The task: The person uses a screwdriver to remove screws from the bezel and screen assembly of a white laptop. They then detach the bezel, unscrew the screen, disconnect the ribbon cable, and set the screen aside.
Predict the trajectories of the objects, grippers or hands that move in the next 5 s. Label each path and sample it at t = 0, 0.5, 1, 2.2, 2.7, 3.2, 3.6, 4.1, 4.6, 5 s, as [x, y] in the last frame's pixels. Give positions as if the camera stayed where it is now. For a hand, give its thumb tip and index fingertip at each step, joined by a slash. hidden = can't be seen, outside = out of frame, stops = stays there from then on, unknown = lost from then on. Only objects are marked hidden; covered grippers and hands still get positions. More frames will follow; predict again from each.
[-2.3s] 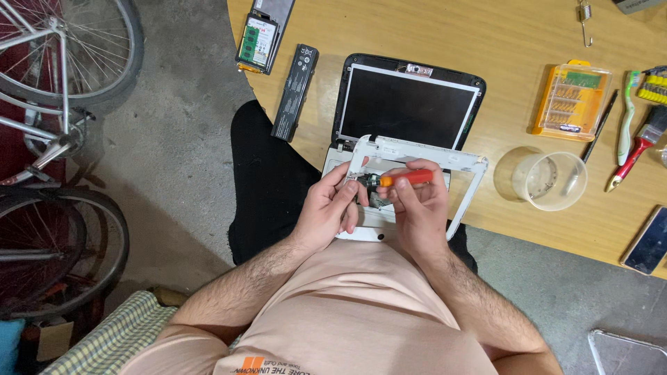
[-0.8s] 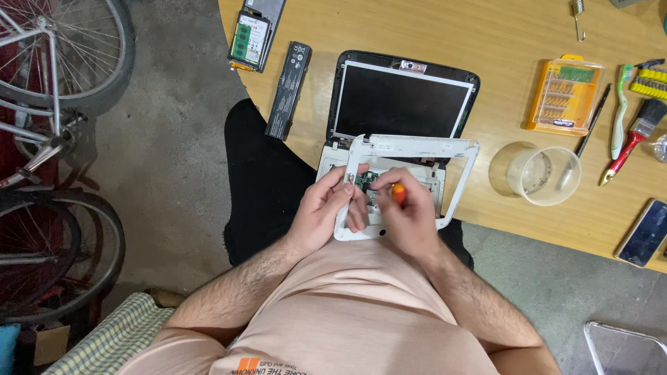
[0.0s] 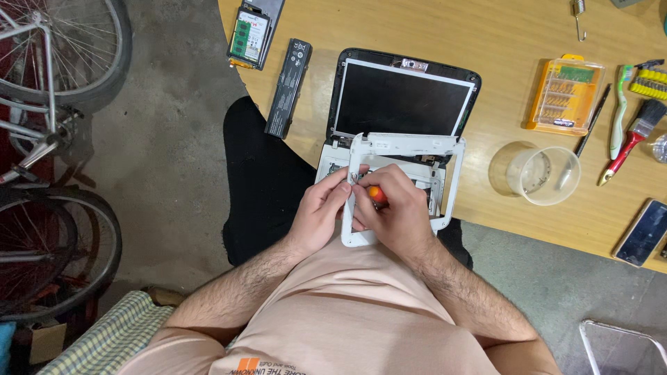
white screen bezel: [403, 189] [403, 190] [406, 192] [380, 172] [378, 172] [377, 169] [378, 167] [376, 177] [384, 182] [416, 189]
red and orange screwdriver: [374, 194] [369, 196] [376, 191] [404, 197] [397, 197] [392, 199] [389, 204] [388, 207] [493, 197] [512, 203]
left hand: [345, 184]/[361, 165] [345, 187]/[360, 166] [344, 192]/[358, 177] [355, 183]/[358, 186] [351, 182]/[353, 187] [351, 184]/[353, 188] [354, 188]/[357, 190] [347, 186]/[358, 192] [326, 184]/[355, 204] [336, 197]/[349, 207]
right hand: [357, 187]/[360, 185] [357, 187]/[362, 189] [355, 187]/[357, 195] [418, 189]/[400, 190] [397, 199]/[394, 196] [389, 200]/[390, 195] [386, 205]/[389, 201] [381, 211]/[390, 208] [478, 178]/[491, 151] [486, 189]/[486, 193]

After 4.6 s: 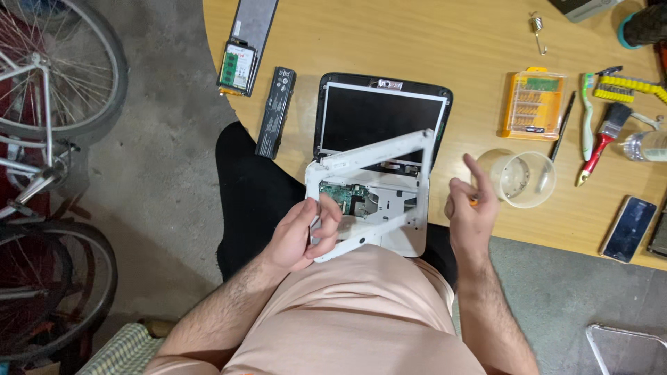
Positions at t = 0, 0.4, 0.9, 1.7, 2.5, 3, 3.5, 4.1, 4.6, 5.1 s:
white screen bezel: [368, 194] [399, 198] [404, 183] [410, 16] [393, 30] stops
red and orange screwdriver: [472, 202] [492, 207] [507, 220] [498, 91] [473, 66] [455, 166] [434, 190] [445, 201] [433, 216] [435, 217]
small white laptop: [374, 167] [374, 167] [374, 167] [374, 167] [374, 167] [372, 158] [374, 164] [375, 176] [372, 189] [375, 186]
left hand: [312, 198]/[341, 216] [321, 210]/[334, 218] [312, 206]/[332, 185] [334, 72]/[315, 40] [323, 43]/[321, 42] [305, 160]/[308, 149] [311, 150]/[318, 137] [315, 167]/[320, 155] [316, 173]/[321, 163] [320, 174]/[325, 144]
right hand: [456, 185]/[466, 159] [467, 195]/[467, 199] [469, 225]/[489, 192] [462, 93]/[493, 63] [470, 68]/[470, 50] [460, 161]/[461, 145] [426, 193]/[433, 182] [433, 203]/[435, 185] [426, 219]/[424, 205] [428, 216]/[429, 196]

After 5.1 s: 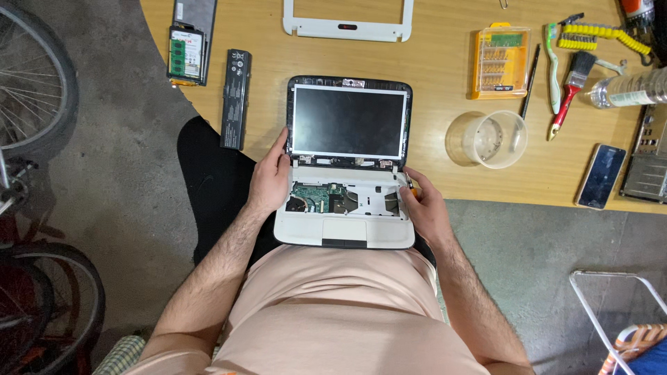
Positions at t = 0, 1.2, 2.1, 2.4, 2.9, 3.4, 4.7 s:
red and orange screwdriver: [413, 190] [295, 133] [272, 148] [277, 148] [273, 144] [274, 143] [294, 134]
left hand: [288, 160]/[290, 127] [290, 154]/[287, 134] [287, 155]/[290, 149] [288, 154]/[287, 137] [289, 152]/[288, 136] [293, 153]/[293, 139] [292, 152]/[286, 131]
right hand: [405, 190]/[405, 169] [290, 140]/[284, 125] [275, 142]/[272, 142] [277, 138]/[278, 124] [272, 140]/[269, 131] [277, 140]/[268, 130] [294, 139]/[285, 126]

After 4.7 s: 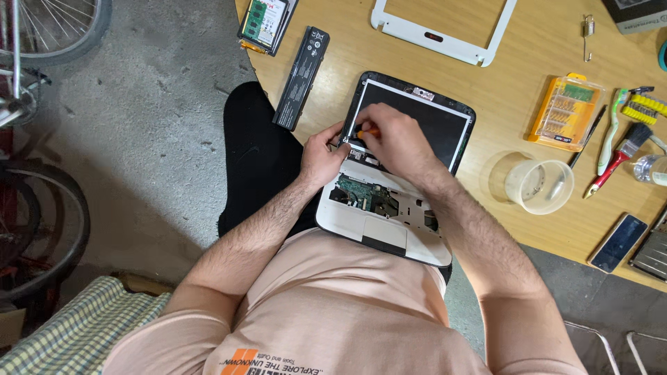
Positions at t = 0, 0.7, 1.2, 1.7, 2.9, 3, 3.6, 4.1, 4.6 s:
red and orange screwdriver: [366, 132] [404, 159] [404, 159] [435, 165] [513, 150] [508, 146] [512, 130] [504, 128] [482, 120]
left hand: [346, 146]/[345, 124] [379, 152]/[384, 132] [384, 149]/[387, 144] [398, 158]/[400, 160] [468, 138]/[469, 121] [468, 140]/[468, 123] [471, 139]/[470, 122] [470, 140]/[467, 123] [468, 142]/[465, 125]
right hand: [364, 137]/[359, 123] [398, 164]/[394, 146] [398, 164]/[392, 147] [407, 161]/[410, 156] [509, 148]/[513, 136] [500, 141]/[508, 137] [499, 132]/[512, 122] [493, 130]/[503, 119] [481, 126]/[477, 111]

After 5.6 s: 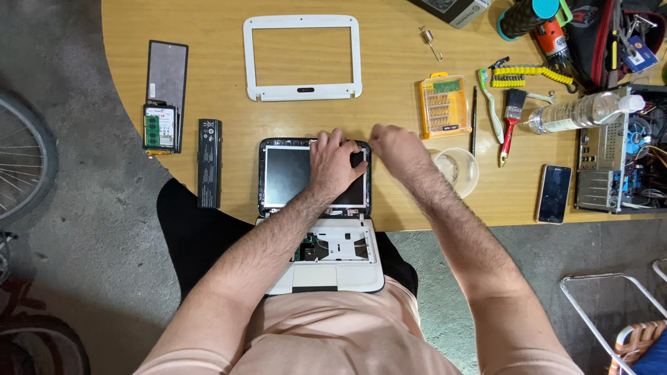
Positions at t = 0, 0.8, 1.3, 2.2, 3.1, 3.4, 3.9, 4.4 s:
red and orange screwdriver: [373, 145] [369, 146] [381, 147] [381, 149] [473, 191] [467, 178] [453, 189] [390, 205]
left hand: [364, 167]/[355, 156] [365, 168]/[355, 156] [363, 167]/[355, 155] [365, 167]/[355, 155] [362, 179]/[360, 151] [360, 181]/[360, 149] [353, 200]/[359, 149] [357, 206]/[359, 148]
right hand: [372, 148]/[373, 143] [370, 150]/[364, 139] [379, 153]/[374, 141] [379, 155]/[375, 140] [468, 192]/[467, 179] [465, 180]/[464, 177] [451, 194]/[446, 177] [382, 209]/[382, 204]

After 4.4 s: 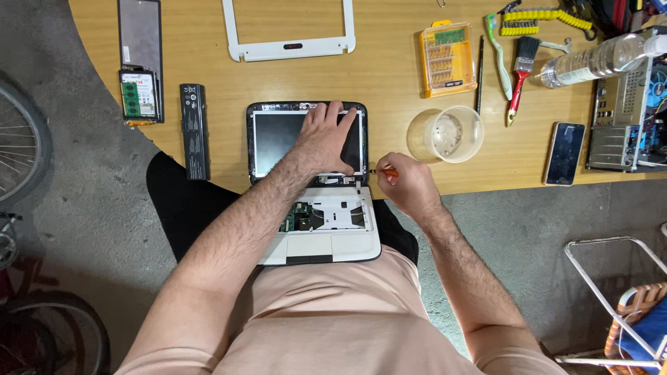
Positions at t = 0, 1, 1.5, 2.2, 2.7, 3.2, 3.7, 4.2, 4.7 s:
red and orange screwdriver: [387, 172] [384, 171] [375, 171] [369, 168] [367, 164] [365, 164] [365, 168] [367, 167] [376, 166]
left hand: [352, 174]/[353, 112] [350, 177]/[344, 114] [333, 176]/[325, 114] stops
right hand: [379, 176]/[379, 171] [379, 172]/[380, 170] [375, 174]/[373, 171] [368, 174]/[368, 159] [361, 161]/[372, 159] [363, 166]/[359, 160] [365, 166]/[354, 158] [362, 174]/[357, 158] [375, 168]/[363, 156]

